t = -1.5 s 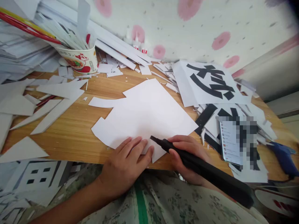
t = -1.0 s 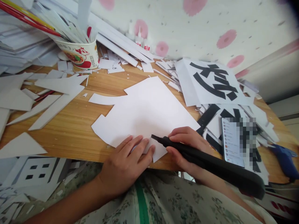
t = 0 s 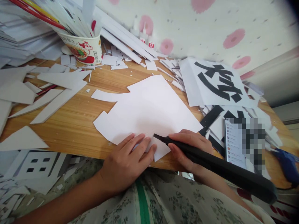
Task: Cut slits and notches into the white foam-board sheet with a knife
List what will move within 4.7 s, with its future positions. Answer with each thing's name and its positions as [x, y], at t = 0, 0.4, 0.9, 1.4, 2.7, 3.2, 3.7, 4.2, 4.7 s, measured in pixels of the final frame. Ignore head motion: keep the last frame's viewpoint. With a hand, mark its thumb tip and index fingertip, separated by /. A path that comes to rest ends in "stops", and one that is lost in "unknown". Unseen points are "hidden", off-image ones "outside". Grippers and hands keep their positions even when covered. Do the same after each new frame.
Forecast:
black utility knife: [214, 164] [214, 164] [211, 166] [210, 172] [220, 206] [260, 198] [238, 154] [231, 141] [228, 154]
left hand: [147, 152]/[155, 147] [147, 152]/[155, 147] [147, 152]/[155, 147] [147, 152]/[154, 147] [136, 158]/[152, 147] [149, 165]/[153, 147] [143, 189]/[137, 196] unknown
right hand: [172, 142]/[168, 139] [172, 144]/[168, 141] [170, 148]/[168, 143] [174, 150]/[170, 146] [187, 175]/[187, 171] [219, 174]/[217, 166] [214, 139]/[210, 135] [208, 127]/[205, 126] [206, 141]/[202, 140]

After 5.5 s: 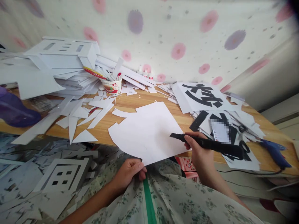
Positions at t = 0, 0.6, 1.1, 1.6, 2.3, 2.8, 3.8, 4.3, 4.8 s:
large white foam-board sheet: [148, 131] [144, 130] [144, 130] [144, 130] [148, 130] [149, 130] [154, 134] [145, 130] [141, 129]
black utility knife: [206, 144] [184, 132] [184, 133] [183, 132] [182, 167] [181, 189] [185, 208] outside [182, 133]
left hand: [146, 163]/[146, 172] [152, 162]/[153, 160] [151, 159]/[151, 163] [152, 158]/[149, 167] [149, 155]/[150, 167] [150, 156]/[149, 169] [153, 156]/[151, 177] [150, 152]/[150, 164] [152, 155]/[147, 167]
right hand: [184, 135]/[185, 133] [169, 129]/[170, 129] [170, 129]/[171, 129] [169, 129]/[170, 129] [161, 156]/[160, 154] [159, 167]/[155, 163] [164, 176]/[160, 175] [184, 184]/[184, 181] [168, 129]/[169, 129]

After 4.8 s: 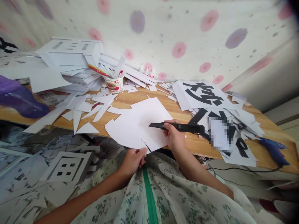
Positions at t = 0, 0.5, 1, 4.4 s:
large white foam-board sheet: [140, 123] [142, 123] [143, 125] [143, 115]
black utility knife: [178, 127] [180, 129] [177, 133] [202, 148]
small white foam-board offcut: [146, 148] [146, 152] [138, 165] hidden
left hand: [149, 147]/[145, 158] [148, 151]/[148, 159] [143, 173]/[143, 168] [127, 123]/[123, 121]
right hand: [165, 123]/[166, 124] [164, 125]/[166, 125] [162, 128]/[162, 128] [186, 138]/[187, 134]

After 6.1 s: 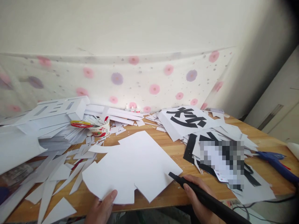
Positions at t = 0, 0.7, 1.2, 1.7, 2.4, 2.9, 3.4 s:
large white foam-board sheet: [135, 167] [134, 168] [135, 158] [138, 162] [116, 151] [136, 152] [153, 153]
black utility knife: [209, 200] [201, 194] [212, 192] [220, 196] [194, 221] outside [154, 202]
left hand: [116, 186]/[114, 180] [118, 187]/[114, 182] [118, 179]/[116, 176] [127, 185]/[125, 195] [121, 190]/[124, 194] [127, 193]/[128, 205] [128, 207]/outside
right hand: [185, 182]/[184, 177] [185, 184]/[183, 179] [187, 182]/[187, 175] [195, 179]/[191, 165] [190, 212]/[180, 184] outside [155, 212]/[141, 201]

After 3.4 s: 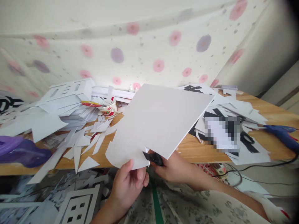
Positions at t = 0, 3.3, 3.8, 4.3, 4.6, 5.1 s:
large white foam-board sheet: [154, 123] [161, 125] [152, 120] [146, 116] [129, 114] [138, 120]
black utility knife: [155, 159] hidden hidden [157, 157] [156, 162] [157, 152]
left hand: [134, 159]/[139, 172] [135, 172]/[143, 211] [140, 162]/[146, 199] [143, 163]/[152, 195] [132, 154]/[140, 180] [136, 158]/[145, 185]

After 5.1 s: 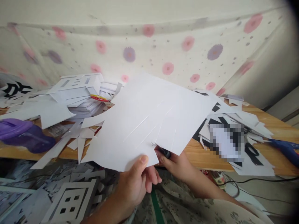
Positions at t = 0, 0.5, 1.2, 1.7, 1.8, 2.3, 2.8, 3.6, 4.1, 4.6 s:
large white foam-board sheet: [149, 118] [157, 125] [157, 124] [157, 122] [155, 123] [152, 121] [155, 116] [155, 120] [152, 120] [152, 118]
black utility knife: [164, 152] [167, 153] [168, 154] [167, 154] [165, 153] [166, 152] [168, 158] [166, 152] [165, 156] [167, 161]
left hand: [146, 154]/[152, 182] [150, 156]/[152, 188] [153, 159]/[149, 195] [152, 157]/[148, 193] [151, 158]/[149, 196] [153, 158]/[152, 197] [150, 158]/[149, 196] [151, 157]/[153, 192] [151, 162]/[154, 199] [149, 161]/[151, 203]
right hand: [155, 152]/[151, 147] [158, 153]/[151, 145] [158, 153]/[151, 148] [156, 153]/[148, 147] [155, 154]/[147, 152] [156, 152]/[151, 152] [156, 168]/[156, 168] [155, 151]/[148, 148] [155, 156]/[147, 153] [156, 162]/[151, 159]

